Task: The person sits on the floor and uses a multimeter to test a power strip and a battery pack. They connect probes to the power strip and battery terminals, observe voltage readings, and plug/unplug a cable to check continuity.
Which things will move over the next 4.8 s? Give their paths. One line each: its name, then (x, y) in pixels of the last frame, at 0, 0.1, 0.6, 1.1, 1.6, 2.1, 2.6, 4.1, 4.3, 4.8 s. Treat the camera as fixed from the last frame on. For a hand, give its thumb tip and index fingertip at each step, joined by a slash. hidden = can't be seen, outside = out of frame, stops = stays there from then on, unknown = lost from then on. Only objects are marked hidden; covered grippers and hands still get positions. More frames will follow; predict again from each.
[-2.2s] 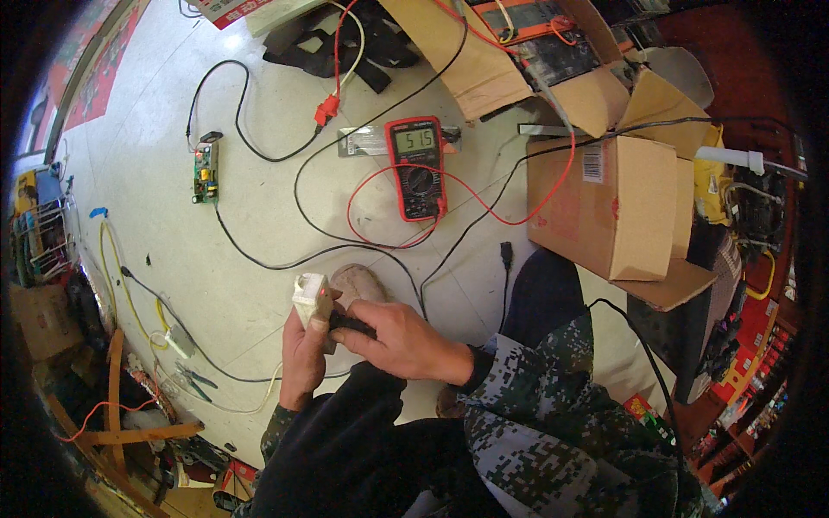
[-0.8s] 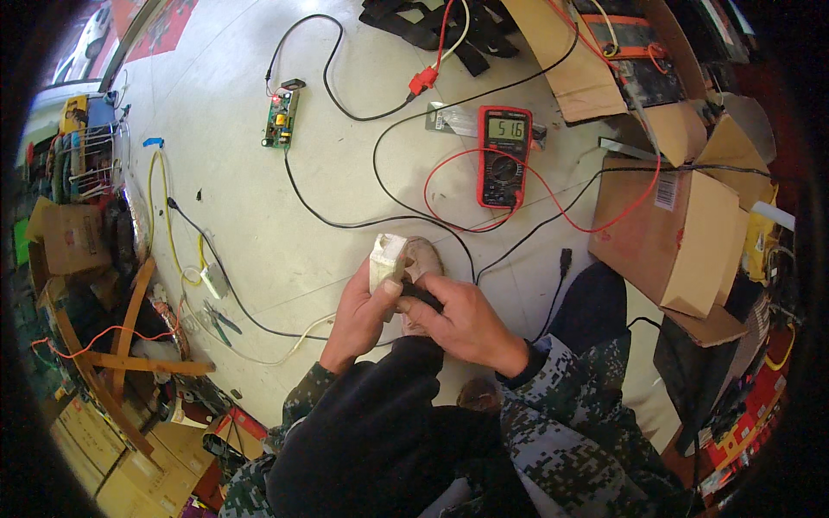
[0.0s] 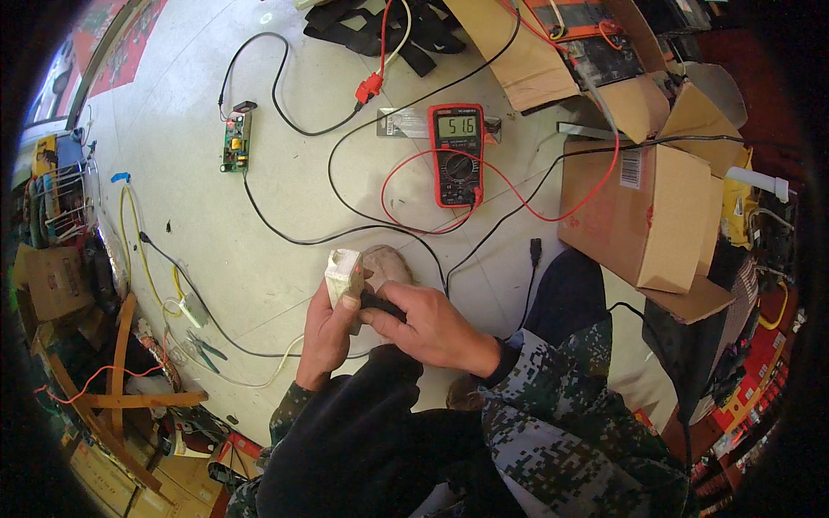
white power strip: (346, 282) (346, 282) (345, 282) (345, 282) (345, 281) (345, 282) (345, 281) (345, 279) (345, 276) (320, 235)
black power cord with plug: (369, 299) (369, 299) (368, 299) (368, 299) (368, 298) (368, 298) (368, 296) (369, 296) (369, 294) (331, 235)
left hand: (348, 291)/(362, 272) (348, 291)/(362, 272) (348, 289)/(361, 272) (347, 289)/(361, 271) (348, 289)/(362, 272) (348, 289)/(362, 271) (349, 288)/(362, 271) (349, 287)/(363, 271) (345, 277)/(358, 264) (327, 245)/(331, 235)
right hand: (368, 314)/(385, 308) (368, 314)/(385, 308) (367, 314)/(384, 308) (368, 314)/(384, 308) (367, 313)/(382, 307) (367, 313)/(384, 308) (368, 312)/(382, 306) (368, 312)/(383, 305) (371, 308)/(384, 299) (391, 295)/(398, 250)

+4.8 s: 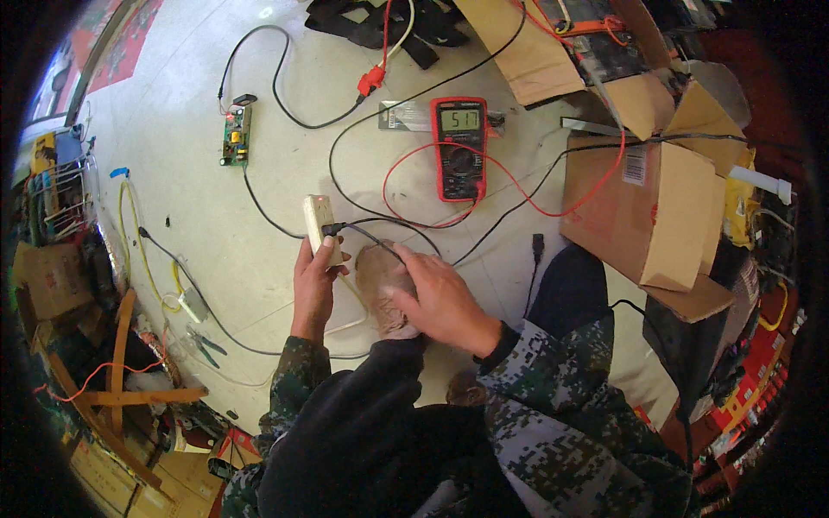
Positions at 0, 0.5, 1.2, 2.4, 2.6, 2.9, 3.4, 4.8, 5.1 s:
white power strip: (321, 229) (329, 219) (331, 214) (315, 170) (327, 157) stops
black power cord with plug: (333, 229) (338, 213) (338, 213) (329, 171) (341, 159) (343, 162) stops
left hand: (328, 239)/(332, 229) (334, 237)/(326, 217) (332, 248)/(307, 228) (321, 223)/(322, 226) (327, 207)/(328, 208) (338, 212)/(333, 211) (313, 438)/(331, 394) outside outside
right hand: (392, 290)/(399, 244) (398, 288)/(408, 242) (414, 270)/(425, 227) (418, 260)/(416, 243) (420, 257)/(416, 232) (421, 259)/(425, 226) (474, 299)/(483, 264) (480, 504)/(480, 503) (452, 516)/(456, 513)

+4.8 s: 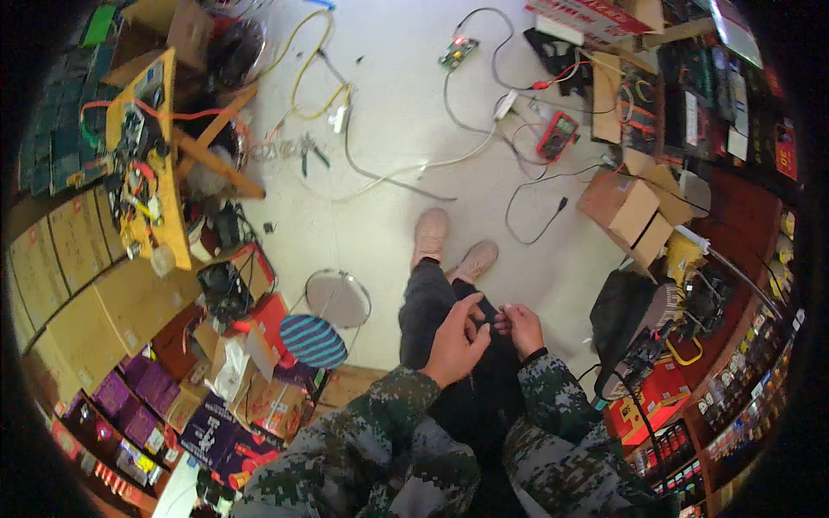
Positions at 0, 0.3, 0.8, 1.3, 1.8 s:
left hand: (487, 330)/(479, 298) (446, 339)/(442, 316) (341, 293)/(346, 300) (307, 245)/(321, 261) (313, 238)/(329, 249)
right hand: (508, 303)/(502, 310) (475, 323)/(472, 328) (332, 302)/(335, 302) (296, 261)/(300, 259) (300, 257)/(305, 252)

